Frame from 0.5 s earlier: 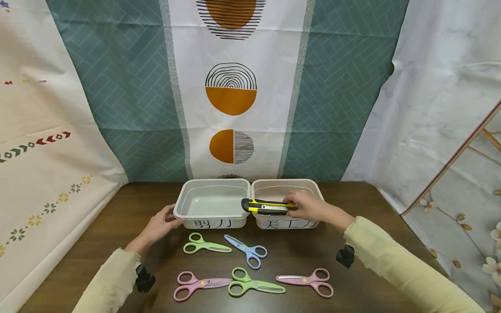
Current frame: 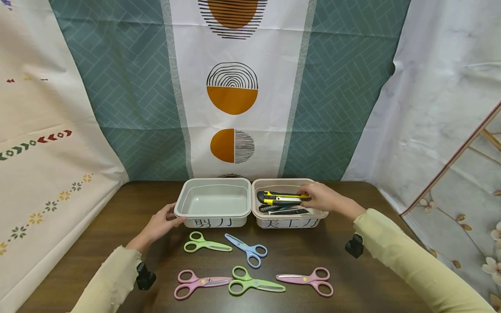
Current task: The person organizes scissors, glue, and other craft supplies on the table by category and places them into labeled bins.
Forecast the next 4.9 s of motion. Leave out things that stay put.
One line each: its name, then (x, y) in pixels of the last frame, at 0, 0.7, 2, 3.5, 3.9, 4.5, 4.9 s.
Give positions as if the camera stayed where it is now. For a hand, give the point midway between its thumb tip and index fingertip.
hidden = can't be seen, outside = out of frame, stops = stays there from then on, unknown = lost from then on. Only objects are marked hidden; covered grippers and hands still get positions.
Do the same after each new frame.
yellow and black utility knife: (283, 197) (289, 197) (281, 206) (278, 210) stops
right hand: (296, 201) (301, 199) (295, 203) (297, 234) (307, 259) (317, 283) (318, 286)

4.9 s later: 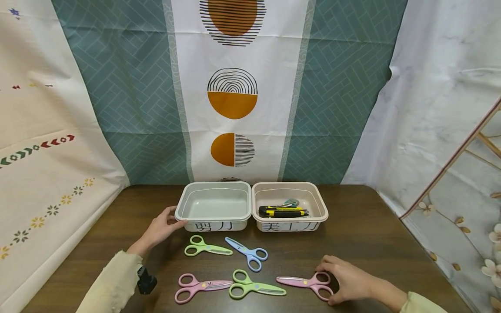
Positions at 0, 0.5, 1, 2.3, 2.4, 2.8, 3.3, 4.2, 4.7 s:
pink scissors: (307, 283) (307, 282) (305, 271) (265, 219) (262, 216) (248, 207) (241, 201) (234, 207) (235, 208)
right hand: (319, 289) (319, 289) (316, 277) (276, 222) (272, 219) (259, 210) (249, 203) (240, 207) (237, 207)

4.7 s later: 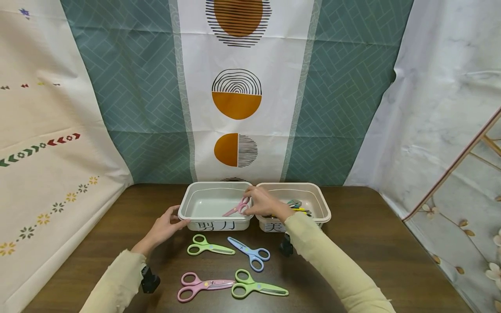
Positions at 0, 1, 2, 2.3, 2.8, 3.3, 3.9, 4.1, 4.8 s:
pink scissors: (238, 208) (227, 215) stops
right hand: (240, 207) (232, 203) (244, 214) (247, 218) (249, 233) (252, 245) (252, 258) (250, 261) (251, 265)

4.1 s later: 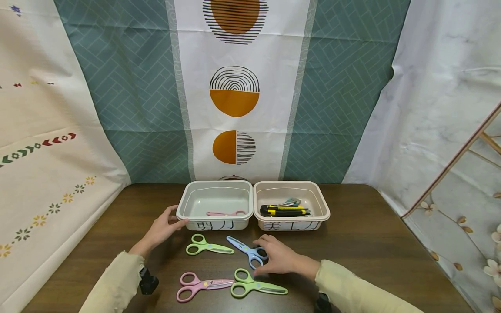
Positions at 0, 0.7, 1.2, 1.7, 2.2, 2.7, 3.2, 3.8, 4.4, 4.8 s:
blue scissors: (248, 250) (249, 251) (250, 250) (250, 247) (241, 239) (236, 220) (233, 207) stops
right hand: (251, 258) (251, 262) (254, 262) (255, 258) (250, 246) (245, 225) (240, 212) (239, 207) (236, 207) (235, 207)

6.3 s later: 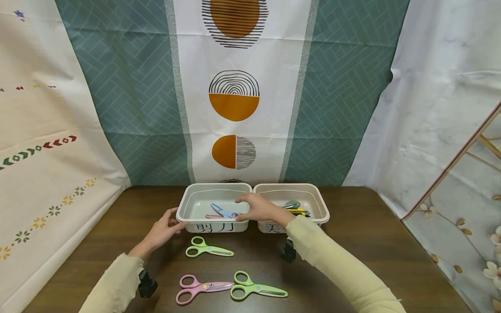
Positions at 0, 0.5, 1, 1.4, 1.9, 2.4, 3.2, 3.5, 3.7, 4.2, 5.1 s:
green scissors: (255, 288) (255, 288) (255, 288) (255, 288) (255, 288) (255, 288) (258, 287) (258, 287) (257, 284) (256, 271) (252, 251)
right hand: (233, 211) (240, 216) (247, 233) (257, 249) (260, 274) (263, 288) (266, 288) (265, 289) (265, 287) (264, 273) (260, 254)

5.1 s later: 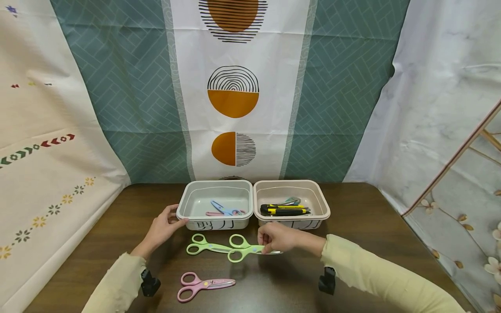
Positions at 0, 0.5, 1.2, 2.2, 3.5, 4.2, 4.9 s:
green scissors: (252, 249) (247, 238) (237, 221) (226, 203) (224, 206) (221, 212) (212, 215)
right hand: (260, 251) (255, 240) (245, 224) (232, 206) (229, 208) (227, 209) (222, 213)

